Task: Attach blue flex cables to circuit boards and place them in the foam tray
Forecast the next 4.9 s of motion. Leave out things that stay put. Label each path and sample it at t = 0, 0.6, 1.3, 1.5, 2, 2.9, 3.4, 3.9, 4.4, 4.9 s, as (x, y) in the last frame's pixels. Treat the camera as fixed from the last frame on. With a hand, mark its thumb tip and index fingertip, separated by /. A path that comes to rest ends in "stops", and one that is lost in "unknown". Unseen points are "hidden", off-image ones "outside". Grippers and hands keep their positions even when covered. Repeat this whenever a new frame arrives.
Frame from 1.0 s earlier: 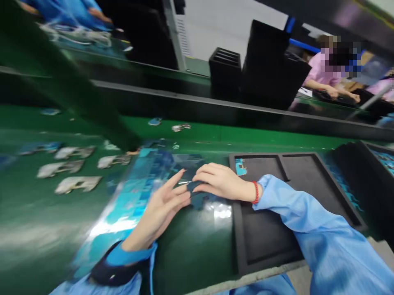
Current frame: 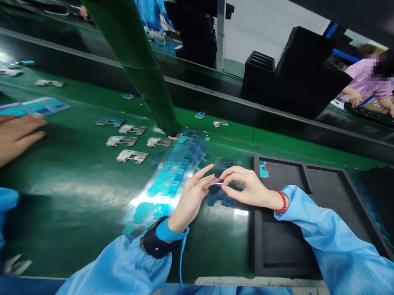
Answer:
silver circuit board: (220, 124) (220, 124) (220, 124) (236, 125) (250, 130) (250, 179) (248, 182) stops
blue flex film piece: (217, 184) (224, 176) (265, 171) (258, 183) (268, 168) (250, 184) stops
left hand: (216, 175)/(213, 164) (222, 183)/(218, 186) (231, 125)/(226, 122) (236, 126)/(230, 121) (245, 133)/(241, 131) (244, 187)/(248, 180) (244, 196)/(248, 183) (242, 197)/(246, 182) stops
right hand: (224, 188)/(224, 191) (233, 176)/(232, 176) (274, 168)/(274, 171) (267, 179)/(265, 180) (275, 170)/(271, 170) (260, 183)/(262, 182) (258, 184)/(260, 184) stops

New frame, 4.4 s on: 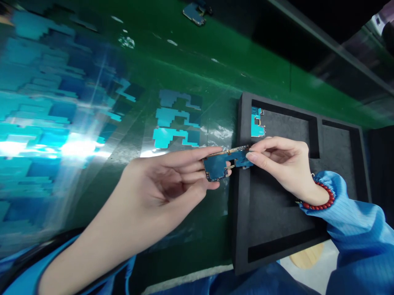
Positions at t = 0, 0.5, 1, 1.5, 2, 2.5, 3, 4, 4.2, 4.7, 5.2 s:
silver circuit board: (227, 161) (226, 161) (227, 160) (227, 161) (227, 161) (252, 155) (281, 134) (274, 123) stops
blue flex film piece: (225, 163) (225, 162) (226, 161) (226, 162) (226, 161) (251, 153) (280, 135) (274, 125) stops
blue-covered circuit board: (196, 12) (196, 12) (196, 12) (196, 12) (196, 12) (196, 12) (196, 12) (196, 12) (267, 29) (310, 44) (301, 130)
left hand: (217, 179)/(223, 151) (216, 179)/(220, 153) (225, 171)/(223, 151) (220, 173)/(221, 153) (222, 172)/(220, 152) (219, 164)/(213, 135) (218, 162)/(216, 148) (213, 167)/(221, 164) (212, 164)/(217, 162) (212, 164)/(215, 161) (219, 165)/(219, 161)
right hand: (247, 157)/(251, 155) (247, 157)/(251, 154) (247, 158)/(251, 155) (247, 158)/(251, 160) (247, 155)/(256, 157) (273, 144)/(268, 147) (293, 122)/(284, 125) (267, 95)/(269, 76) (255, 59)/(265, 28) (284, 84)/(297, 38) (286, 144)/(287, 128)

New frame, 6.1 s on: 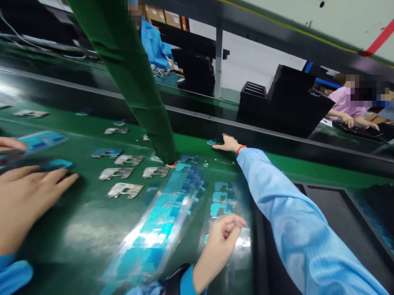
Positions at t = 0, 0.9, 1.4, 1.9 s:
blue-covered circuit board: (214, 142) (307, 195) (314, 203) (311, 203)
left hand: (243, 224)/(245, 228) (252, 234)/(248, 213) (253, 248)/(263, 218) (248, 226)/(249, 210)
right hand: (214, 148)/(222, 138) (298, 193)/(295, 171) (304, 205)/(296, 188) (302, 204)/(296, 192)

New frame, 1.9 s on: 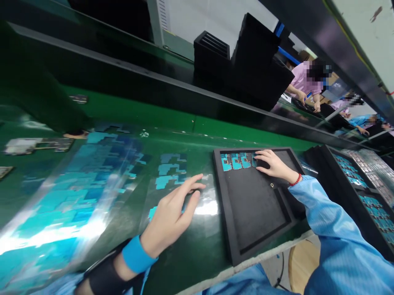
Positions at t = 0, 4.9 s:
blue flex film piece: (154, 214) (154, 189)
right hand: (257, 168)/(253, 159) (162, 185)/(172, 187)

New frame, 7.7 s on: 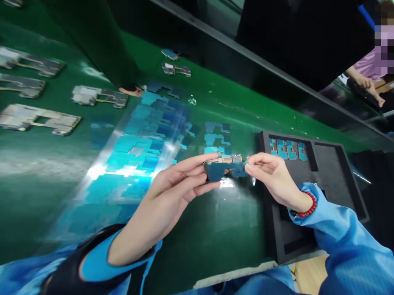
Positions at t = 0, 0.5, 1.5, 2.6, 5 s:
blue flex film piece: (226, 170) (225, 171) (225, 173) (225, 173) (284, 182)
silver circuit board: (224, 164) (224, 169) (224, 171) (226, 170) (286, 182)
left hand: (213, 170)/(219, 158) (220, 186)/(220, 161) stops
right hand: (244, 169)/(246, 167) (243, 167)/(246, 166) (242, 168)/(245, 168) (242, 169)/(244, 167) (289, 171)/(281, 173)

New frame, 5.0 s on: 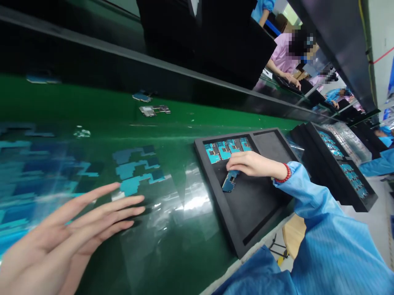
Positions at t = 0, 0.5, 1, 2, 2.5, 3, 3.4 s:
blue flex film piece: (230, 181) (224, 184) (221, 176) stops
silver circuit board: (231, 180) (223, 182) (221, 174) stops
blue-covered circuit board: (142, 97) (142, 97) (142, 97) (240, 168) (237, 171) (227, 169) (227, 169)
blue-covered circuit board: (42, 79) (42, 79) (42, 79) (42, 79) (42, 79) (42, 79) (109, 77)
right hand: (230, 169)/(228, 173) (229, 194)/(216, 173) (200, 142)/(197, 133) (240, 182)/(225, 158) (240, 182)/(232, 167) (178, 132)/(173, 121) (124, 100)/(117, 76)

